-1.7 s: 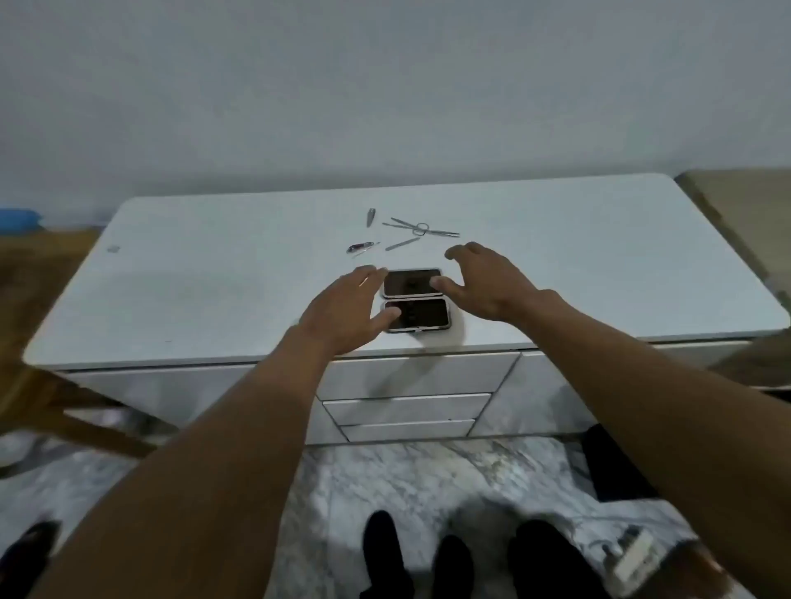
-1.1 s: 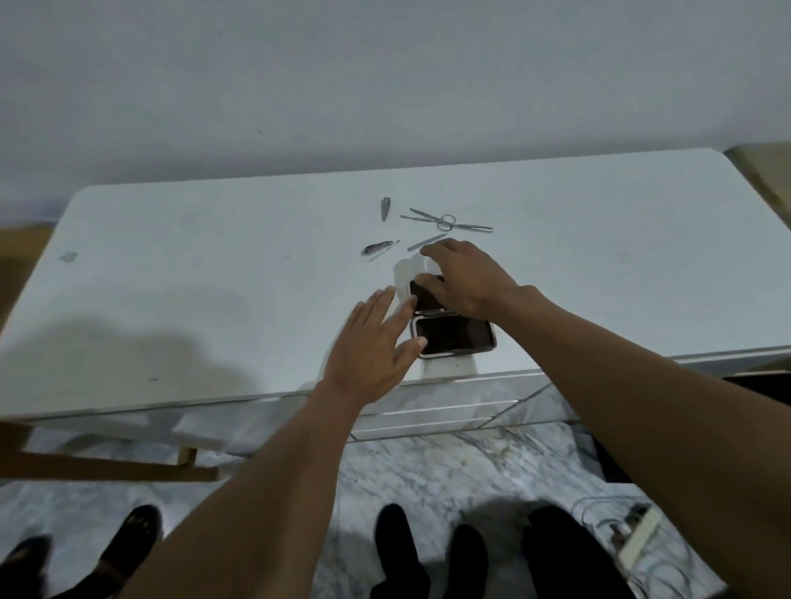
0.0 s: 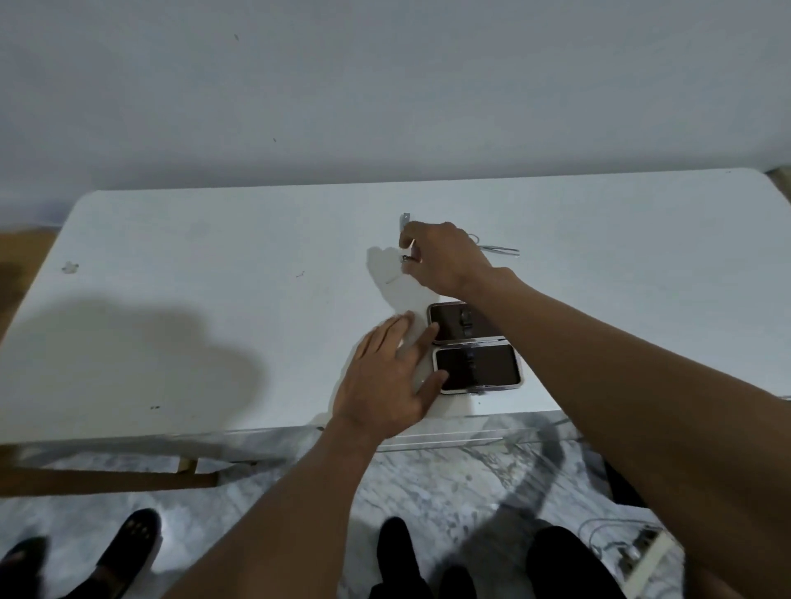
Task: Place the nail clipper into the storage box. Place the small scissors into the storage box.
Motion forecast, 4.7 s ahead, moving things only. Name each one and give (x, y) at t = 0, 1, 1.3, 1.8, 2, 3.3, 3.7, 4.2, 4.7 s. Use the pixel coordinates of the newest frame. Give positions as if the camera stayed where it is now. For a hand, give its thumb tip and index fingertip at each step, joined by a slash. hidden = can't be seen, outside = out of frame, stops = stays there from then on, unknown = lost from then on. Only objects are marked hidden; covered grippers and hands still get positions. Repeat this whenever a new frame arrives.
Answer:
straight-edge silver nail clipper: (410, 259) (508, 376) (505, 368) (499, 374) (487, 377) (472, 375) stops
slanted silver nail clipper: (404, 221) (404, 221) (404, 221) (404, 221) (404, 221) (404, 221) (406, 222) (408, 224) (474, 294)
right hand: (406, 259)/(405, 246) (501, 375)/(500, 370) (513, 369)/(500, 363) (507, 373)/(493, 365) (504, 377)/(484, 367) (426, 247)/(424, 248) (409, 212)/(405, 208) (408, 222)/(419, 220) (484, 304)/(487, 292)

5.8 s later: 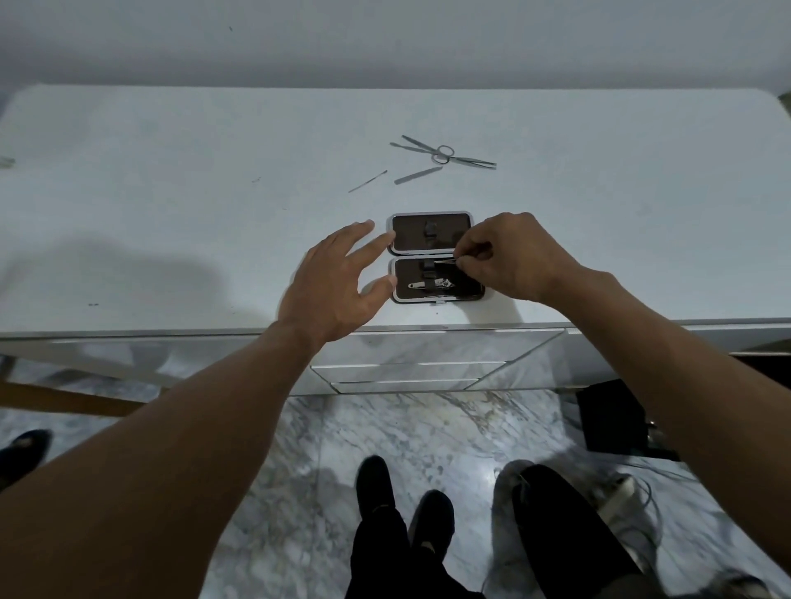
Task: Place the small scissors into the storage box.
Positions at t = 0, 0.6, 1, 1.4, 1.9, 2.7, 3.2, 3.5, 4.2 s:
slanted silver nail clipper: (450, 259) (449, 259) (448, 260) (429, 267) stops
right hand: (464, 257)/(456, 256) (461, 256)/(454, 250) (461, 256)/(454, 250) (444, 263)/(437, 258) (454, 220)/(448, 221) (443, 156)/(441, 151) (460, 146)/(459, 140) (452, 149)/(456, 137) (448, 141)/(455, 143)

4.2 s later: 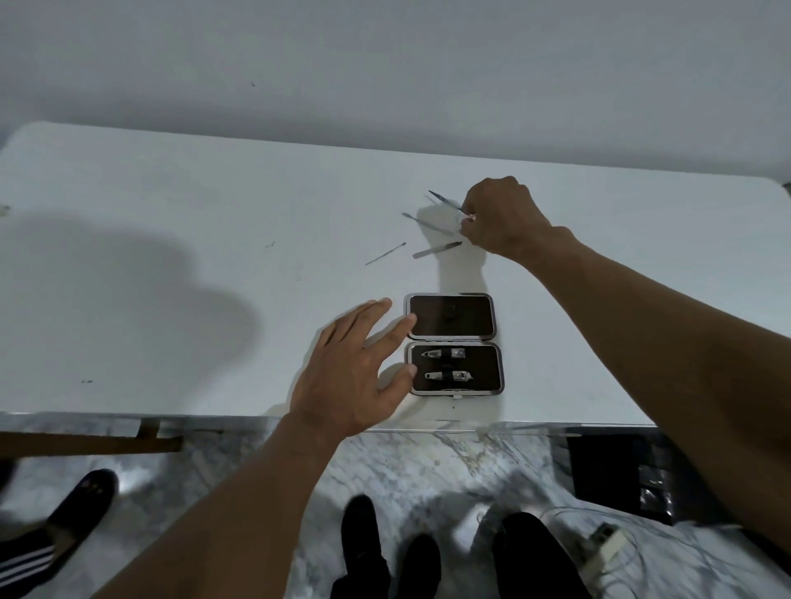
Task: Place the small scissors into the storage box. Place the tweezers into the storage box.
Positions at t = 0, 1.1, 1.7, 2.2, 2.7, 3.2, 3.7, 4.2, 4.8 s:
small metal scissors: (459, 233) (519, 345) (493, 365) (473, 367) (464, 364) stops
metal tweezers: (508, 308) (508, 308) (508, 308) (508, 308) (508, 308) (508, 308) (508, 308) (471, 265) (491, 263)
right hand: (470, 219)/(476, 219) (530, 343)/(528, 340) (520, 366)/(515, 359) (499, 366)/(491, 363) (489, 361)/(481, 362) (482, 364)/(475, 364) (502, 306)/(489, 308) (463, 266)/(459, 250) (515, 278)/(506, 267)

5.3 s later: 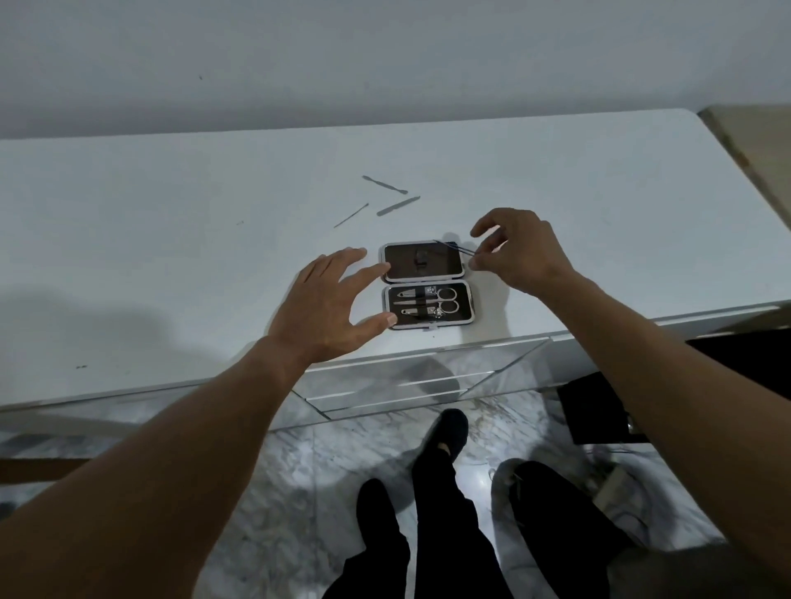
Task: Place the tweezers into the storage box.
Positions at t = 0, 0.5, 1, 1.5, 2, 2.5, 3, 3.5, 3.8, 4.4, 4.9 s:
metal tweezers: (459, 248) (453, 261) (435, 260) (420, 262) stops
flat metal nail file: (398, 205) (398, 205) (398, 205) (398, 205) (398, 205) (398, 205) (398, 205) (393, 210) (390, 207) (415, 214) (447, 266)
right hand: (473, 264)/(476, 244) (480, 255)/(474, 251) (459, 257)/(454, 255) (446, 260)/(439, 260) (450, 259)/(441, 260) (448, 259)/(436, 261) (438, 233)/(435, 236) (409, 203)/(400, 204) (409, 202)/(404, 202) (436, 212)/(423, 218) (469, 262)/(459, 264)

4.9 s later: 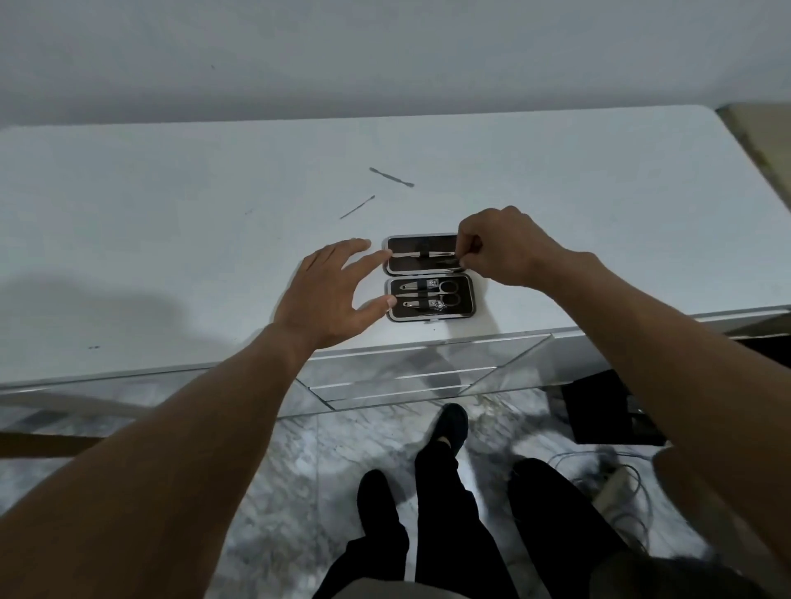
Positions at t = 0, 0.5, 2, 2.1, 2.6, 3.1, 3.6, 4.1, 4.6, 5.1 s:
flat metal nail file: (450, 259) (451, 266) (438, 262) (437, 262) (425, 263) stops
right hand: (472, 256)/(461, 257) (480, 257)/(456, 261) (475, 250)/(451, 256) (473, 249)/(452, 257) (454, 247)/(441, 252) (448, 250)/(433, 255) (449, 251)/(435, 256) (457, 225)/(450, 232) (420, 179)/(416, 186) (406, 165)/(401, 155)

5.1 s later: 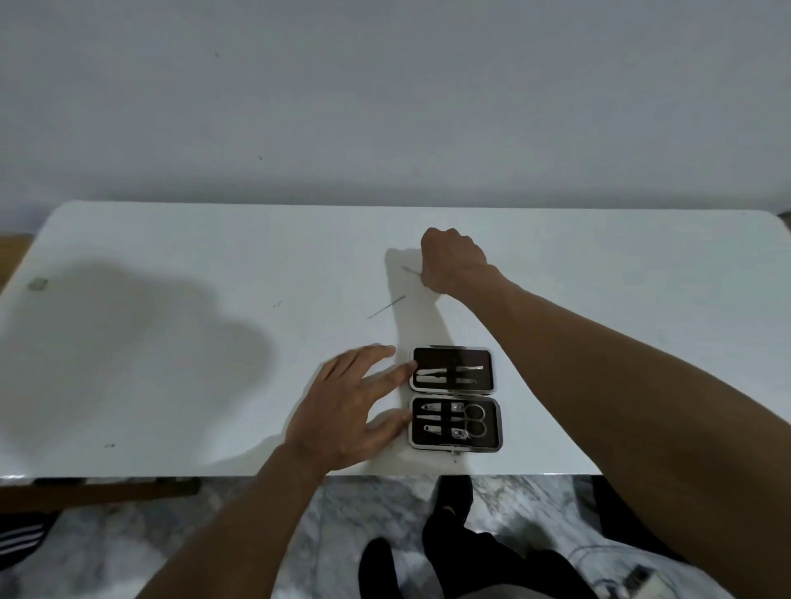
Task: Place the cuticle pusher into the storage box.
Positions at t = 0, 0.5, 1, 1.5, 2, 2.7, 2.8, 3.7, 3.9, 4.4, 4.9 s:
double-ended cuticle pusher: (414, 272) (429, 275) (463, 314) (480, 357) (467, 360) (441, 356) (441, 356) (447, 356) stops
thin metal ear pick: (386, 306) (386, 306) (386, 306) (386, 306) (386, 306) (386, 306) (386, 306) (380, 306) (382, 308) (445, 321) (474, 369)
right hand: (439, 267)/(435, 255) (438, 287)/(447, 276) (483, 320)/(470, 317) (494, 359)/(492, 359) (495, 352)/(479, 352) (480, 352)/(462, 354) (477, 352)/(461, 353) (404, 299)/(401, 297) (399, 312)/(401, 299) (469, 328)/(457, 322) (516, 370)/(496, 371)

